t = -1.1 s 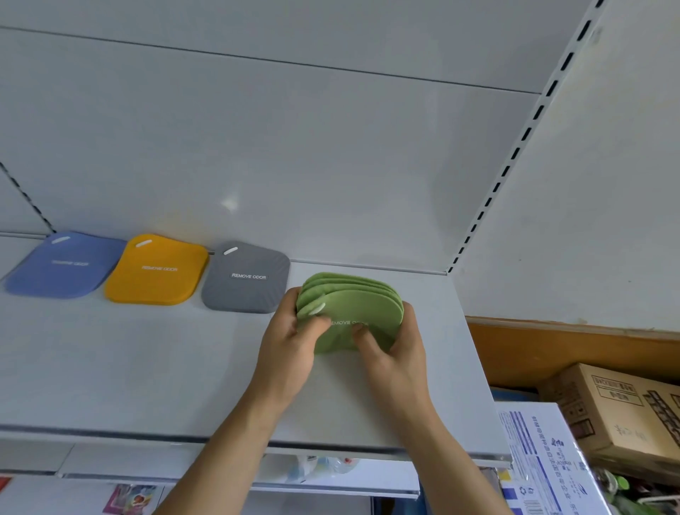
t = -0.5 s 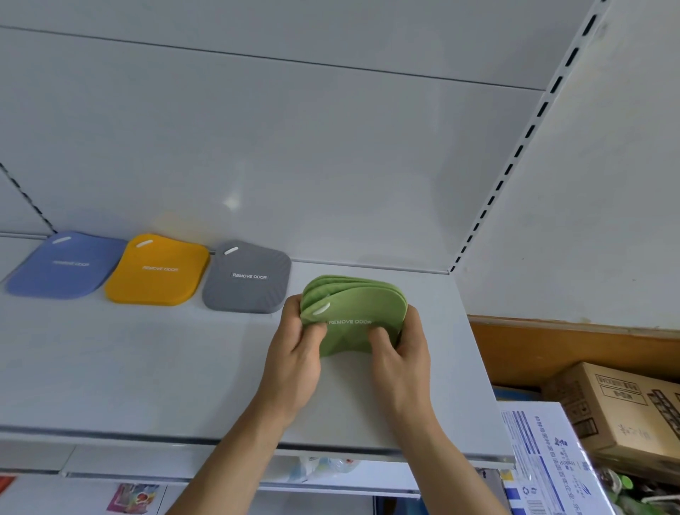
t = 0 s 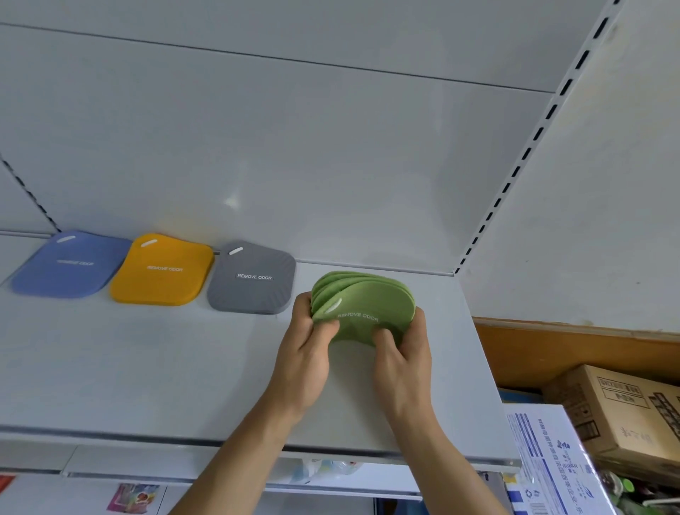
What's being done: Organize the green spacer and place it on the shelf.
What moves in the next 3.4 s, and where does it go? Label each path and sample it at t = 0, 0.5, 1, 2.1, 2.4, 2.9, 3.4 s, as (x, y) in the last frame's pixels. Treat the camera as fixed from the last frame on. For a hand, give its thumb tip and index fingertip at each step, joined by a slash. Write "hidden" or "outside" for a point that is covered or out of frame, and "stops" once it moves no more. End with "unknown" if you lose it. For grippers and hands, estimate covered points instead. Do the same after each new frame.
stack of green silicone pads: (361, 308) (356, 297) (351, 288) stops
left hand: (329, 323)/(337, 312) (326, 299)/(317, 303) (317, 289)/(313, 268) (333, 319)/(322, 301) (332, 316)/(322, 305) (326, 318)/(320, 307) (324, 323)/(323, 297)
right hand: (386, 338)/(383, 319) (385, 318)/(385, 306) (380, 298)/(383, 273) (366, 321)/(379, 298) (369, 322)/(379, 302) (367, 321)/(380, 305) (366, 321)/(384, 293)

